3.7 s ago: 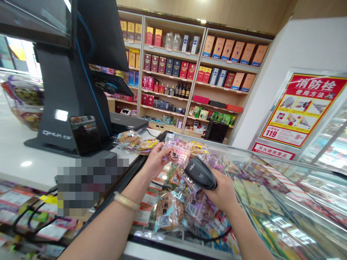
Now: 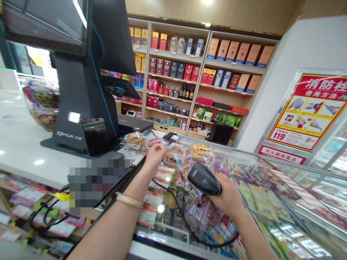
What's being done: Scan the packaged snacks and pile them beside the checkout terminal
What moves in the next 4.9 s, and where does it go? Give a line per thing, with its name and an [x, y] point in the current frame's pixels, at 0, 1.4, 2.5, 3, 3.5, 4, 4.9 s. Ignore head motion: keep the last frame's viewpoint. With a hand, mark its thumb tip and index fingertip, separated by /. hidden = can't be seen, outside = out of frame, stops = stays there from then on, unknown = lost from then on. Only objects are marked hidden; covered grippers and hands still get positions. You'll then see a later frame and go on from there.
black handheld barcode scanner: [204, 180] [206, 179] [220, 168] [217, 169] [204, 177] [206, 176] [210, 172]
blue-trimmed clear snack packet: [172, 155] [146, 141] [154, 142] stops
yellow-trimmed clear snack packet: [200, 152] [200, 152] [203, 150] [188, 150] [185, 154] [181, 158] [145, 169]
left hand: [171, 147]/[162, 150] [153, 145]/[149, 150] [198, 151]/[190, 155] [180, 148]/[174, 151] [176, 153]/[169, 154] [172, 153]/[166, 154] [138, 154]/[140, 150]
right hand: [208, 187]/[206, 184] [209, 186]/[208, 184] [219, 176]/[220, 171] [217, 178]/[217, 172] [208, 186]/[208, 183] [209, 185]/[207, 180] [214, 182]/[212, 179]

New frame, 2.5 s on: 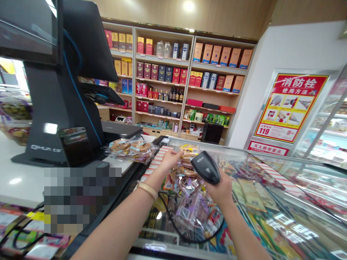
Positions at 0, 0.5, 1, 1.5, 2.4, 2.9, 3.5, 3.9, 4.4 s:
black handheld barcode scanner: [206, 168] [203, 168] [192, 178] [194, 177] [197, 173] [206, 167] [206, 167] [197, 173] [194, 177]
yellow-trimmed clear snack packet: [188, 152] [172, 153] [168, 157] [164, 162] [127, 177] stops
blue-trimmed clear snack packet: hidden [186, 155] [186, 155] [186, 155] [186, 155] [186, 155] [181, 155] [164, 151] [163, 154]
left hand: [185, 153]/[179, 158] [167, 151]/[162, 155] [162, 157]/[155, 158] [159, 157]/[153, 159] [125, 162]/[126, 157] [180, 152]/[176, 161] [178, 153]/[173, 155] [161, 154]/[154, 156] [164, 158]/[156, 159]
right hand: [205, 176]/[206, 171] [204, 177]/[204, 171] [196, 187]/[195, 183] [197, 185]/[195, 181] [201, 181]/[199, 179] [206, 175]/[208, 173] [206, 175]/[207, 172] [201, 182]/[199, 178] [198, 185]/[196, 182]

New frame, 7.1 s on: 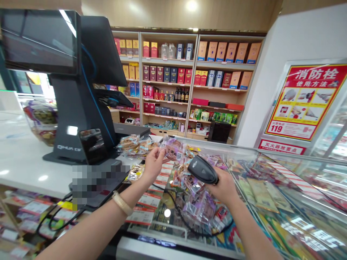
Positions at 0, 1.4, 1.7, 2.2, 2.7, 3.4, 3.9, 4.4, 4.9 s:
black handheld barcode scanner: [203, 170] [202, 173] [202, 173] [209, 167] [215, 163] [208, 167] [202, 172] [204, 170] [205, 169]
purple-trimmed clear snack packet: [173, 149] [121, 163] [125, 165] [129, 166] [125, 165] stops
blue-trimmed clear snack packet: hidden [184, 172] [184, 172] [184, 172] [194, 166] [175, 151] [179, 155] [160, 152] [127, 156]
left hand: [168, 150]/[162, 156] [112, 163]/[107, 163] [114, 166]/[113, 166] [130, 153]/[131, 145] [197, 169]/[189, 161] [171, 150]/[166, 145] [174, 151]/[170, 145] [156, 148]/[150, 142] [121, 153]/[118, 153]
right hand: [206, 179]/[205, 175] [203, 181]/[202, 175] [203, 181]/[202, 174] [209, 175]/[210, 172] [214, 171]/[216, 170] [210, 176]/[211, 175] [206, 180]/[203, 176] [207, 179]/[206, 173] [208, 179]/[206, 173]

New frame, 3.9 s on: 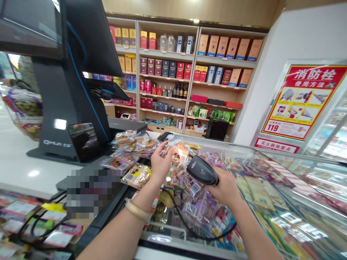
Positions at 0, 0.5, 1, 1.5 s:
blue-trimmed clear snack packet: [178, 152] [158, 150] [122, 153] [121, 154]
left hand: [173, 149]/[169, 142] [154, 146]/[147, 139] [115, 150]/[113, 149] [111, 152]/[111, 151]

